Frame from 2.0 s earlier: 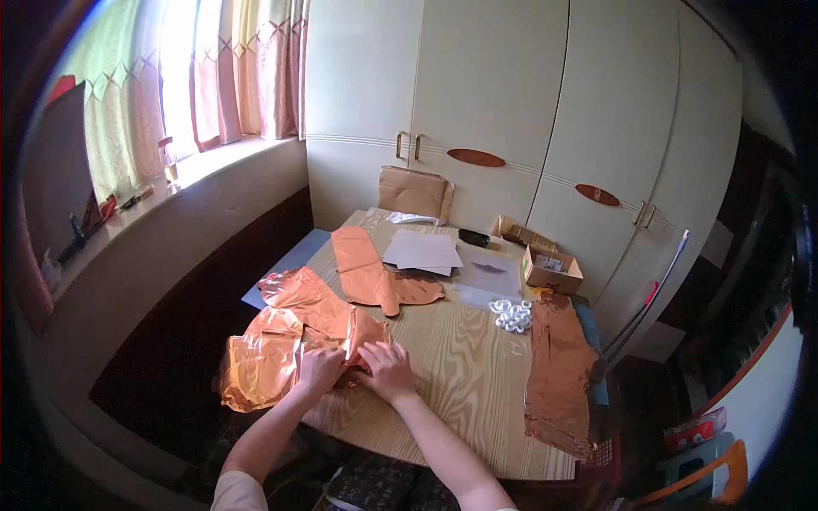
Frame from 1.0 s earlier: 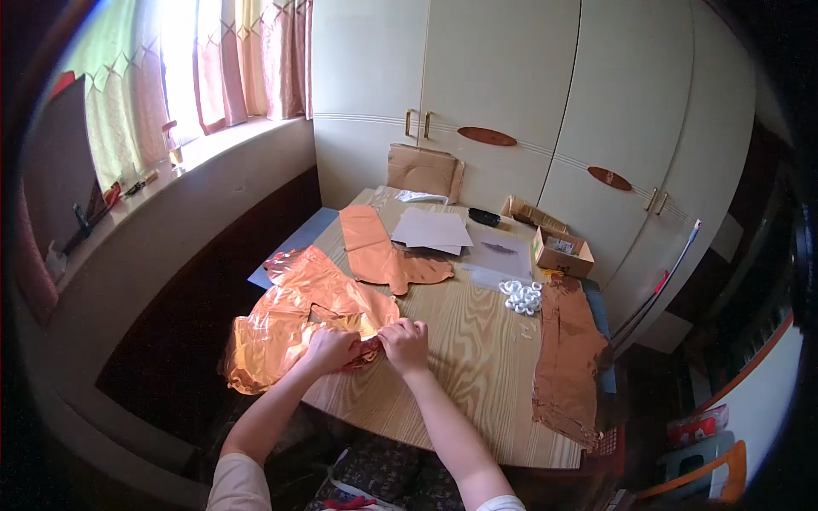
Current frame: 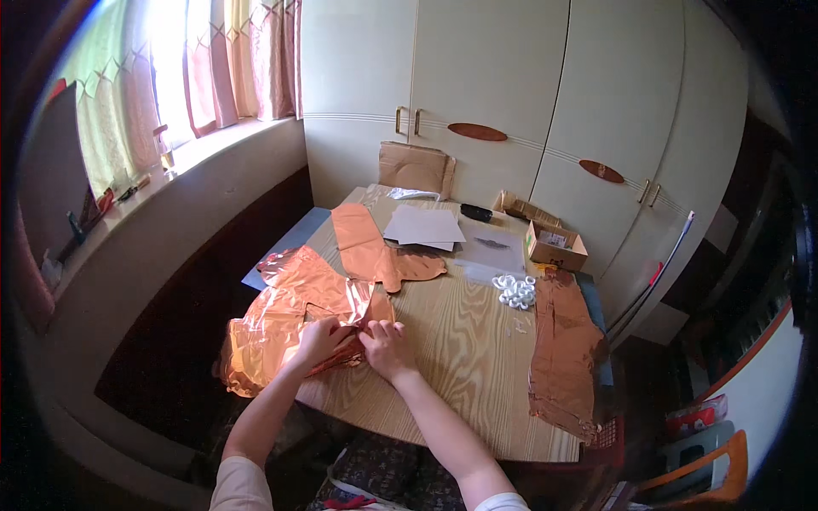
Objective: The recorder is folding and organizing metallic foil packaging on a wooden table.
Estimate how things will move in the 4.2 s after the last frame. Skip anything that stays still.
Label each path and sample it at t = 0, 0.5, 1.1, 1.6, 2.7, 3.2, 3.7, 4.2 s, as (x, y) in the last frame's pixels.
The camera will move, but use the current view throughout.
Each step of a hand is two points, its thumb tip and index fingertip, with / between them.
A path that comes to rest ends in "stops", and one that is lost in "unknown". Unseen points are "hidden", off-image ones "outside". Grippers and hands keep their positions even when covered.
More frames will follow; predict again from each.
copper foil letter A balloon: (302, 307) (301, 305) (297, 292) (161, 250) (450, 398) (495, 440) (498, 417) (448, 370)
left hand: (348, 330)/(338, 333) (343, 327)/(333, 329) (280, 300)/(280, 296) (126, 252)/(127, 254) (453, 444)/(462, 427) (469, 405)/(494, 334) (436, 378)/(436, 375) (383, 352)/(378, 341)
right hand: (368, 341)/(365, 337) (360, 352)/(354, 342) (369, 345)/(374, 338) (364, 345)/(371, 338) (481, 436)/(477, 409) (531, 452)/(527, 438) (558, 396)/(552, 376) (491, 324)/(501, 306)

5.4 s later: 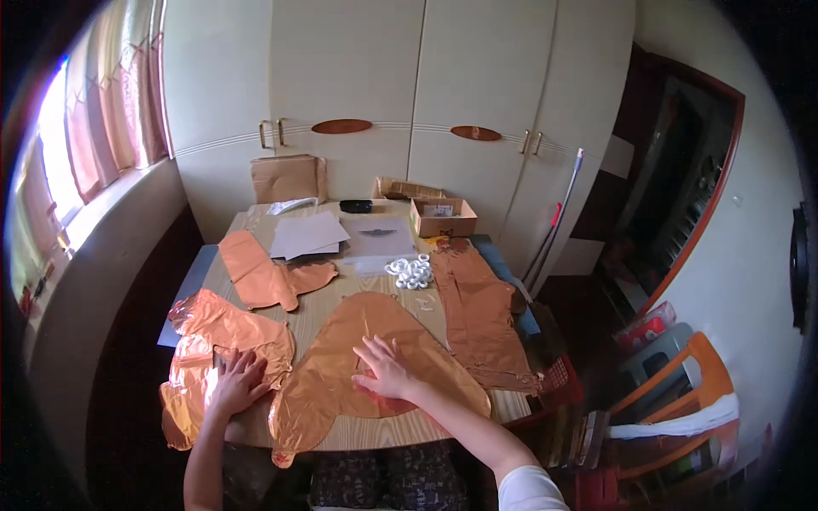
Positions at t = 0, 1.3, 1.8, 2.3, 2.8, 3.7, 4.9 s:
left hand: (268, 387)/(260, 360) (360, 373)/(350, 334) (363, 379)/(361, 349) unknown
right hand: (355, 377)/(358, 346) (403, 403)/(409, 393) (362, 423)/(362, 392) (419, 380)/(420, 360) (422, 386)/(422, 367) (375, 297)/(373, 297) (366, 332)/(363, 315)

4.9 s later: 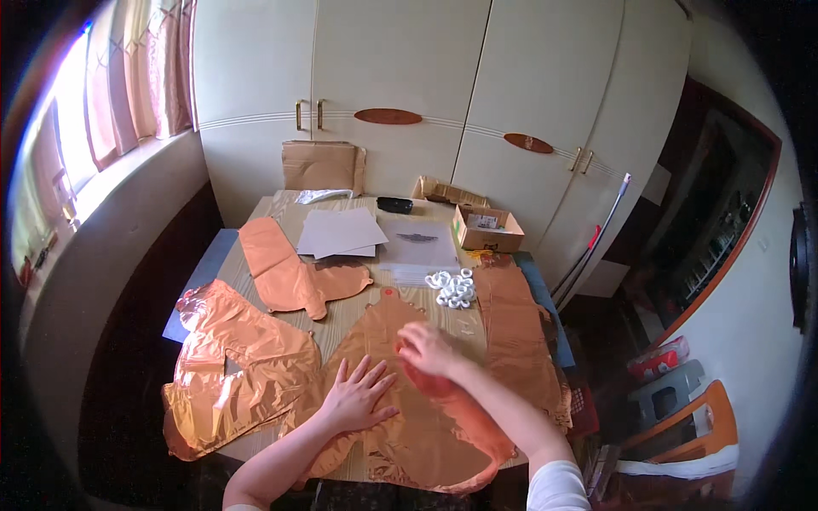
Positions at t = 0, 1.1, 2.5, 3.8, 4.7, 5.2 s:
copper foil letter A balloon: (399, 396) (373, 395) stops
curved copper foil balloon: (285, 275) (285, 272) (278, 276) (299, 205) (328, 254) (376, 226)
curved copper foil balloon: hidden hidden hidden (240, 294) (240, 294) (265, 270)
left hand: (397, 411)/(393, 373) (261, 296)/(260, 283) (276, 302)/(273, 290) (292, 312)/(288, 296) (308, 304)/(294, 290) (255, 253)/(257, 251)
right hand: (403, 349)/(401, 330) (304, 314)/(303, 299) (296, 297)/(302, 295) (346, 161)/(335, 152) (380, 207)/(378, 194) (427, 183)/(426, 177)

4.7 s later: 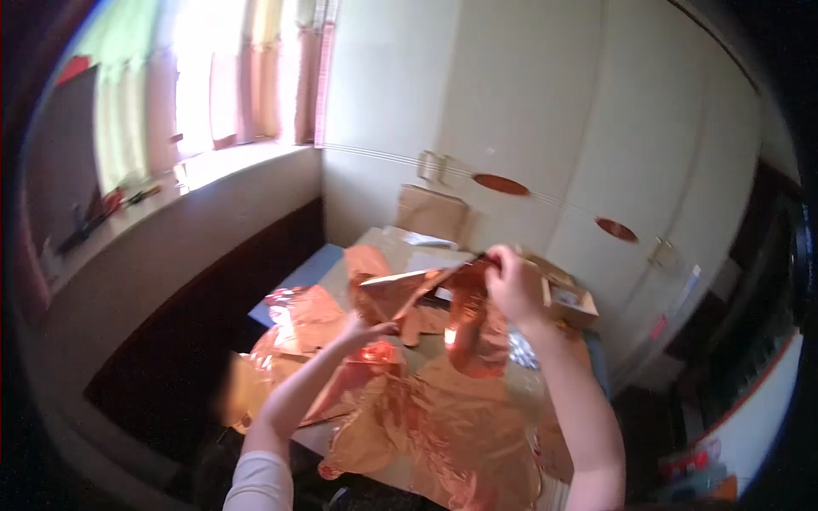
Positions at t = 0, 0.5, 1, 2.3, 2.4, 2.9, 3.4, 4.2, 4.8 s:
curved copper foil balloon: (441, 294) (485, 282) (540, 316) (471, 437) (470, 437) (468, 438) (470, 441) stops
left hand: (404, 331)/(393, 317) (364, 276)/(366, 275) (366, 252)/(355, 241) (445, 410)/(442, 378) (443, 412)/(438, 377) (443, 424)/(449, 393) (453, 440)/(458, 403) stops
right hand: (496, 267)/(496, 256) (535, 256)/(535, 251) (572, 300)/(573, 287) (500, 435)/(501, 421) (499, 433)/(500, 421) (497, 434)/(497, 425) (499, 435)/(500, 425) (499, 436)/(499, 426) (504, 420)/(517, 407)

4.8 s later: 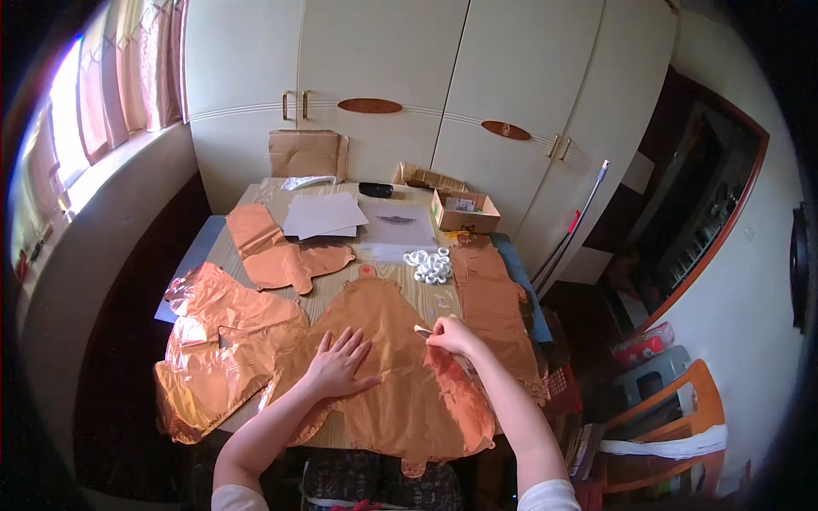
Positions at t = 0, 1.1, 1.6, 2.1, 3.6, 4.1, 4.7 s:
copper foil letter A balloon: (297, 370) (297, 370) (297, 370) (297, 370) (297, 370) (297, 370) (392, 375)
right hand: (425, 344)/(435, 328) (407, 363)/(404, 341) (404, 370)/(400, 326) (403, 371)/(398, 325) (420, 459)/(424, 420) (434, 460)/(426, 456) (452, 451)/(453, 453)

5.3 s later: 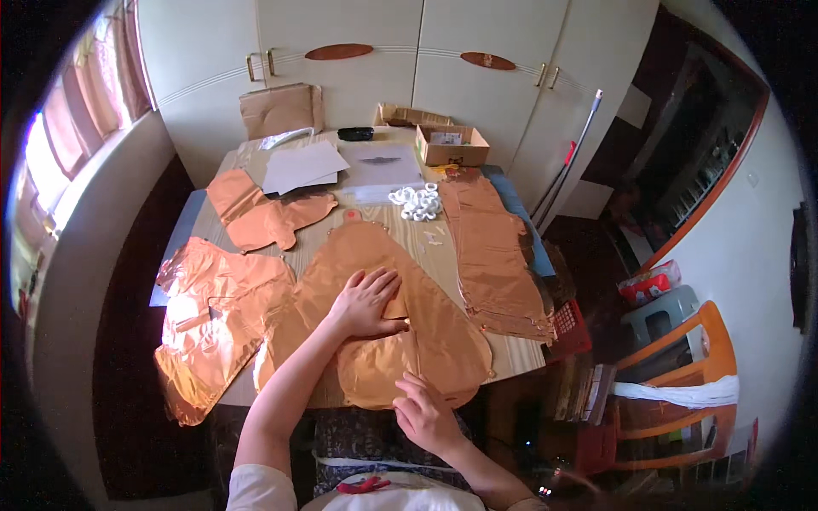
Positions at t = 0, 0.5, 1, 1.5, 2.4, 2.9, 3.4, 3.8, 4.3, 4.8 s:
left hand: (404, 327)/(396, 275) (403, 334)/(395, 276) (399, 343)/(396, 275) (399, 345)/(396, 275) (396, 344)/(396, 275) (395, 343)/(398, 278) (400, 355)/(413, 305) stops
right hand: (398, 407)/(400, 401) (403, 411)/(402, 403) (416, 390)/(417, 365) (412, 390)/(411, 361) (414, 381)/(414, 352) (414, 390)/(410, 337) (415, 391)/(408, 336) (421, 409)/(410, 360) (441, 424)/(457, 411) (416, 414)/(425, 409)

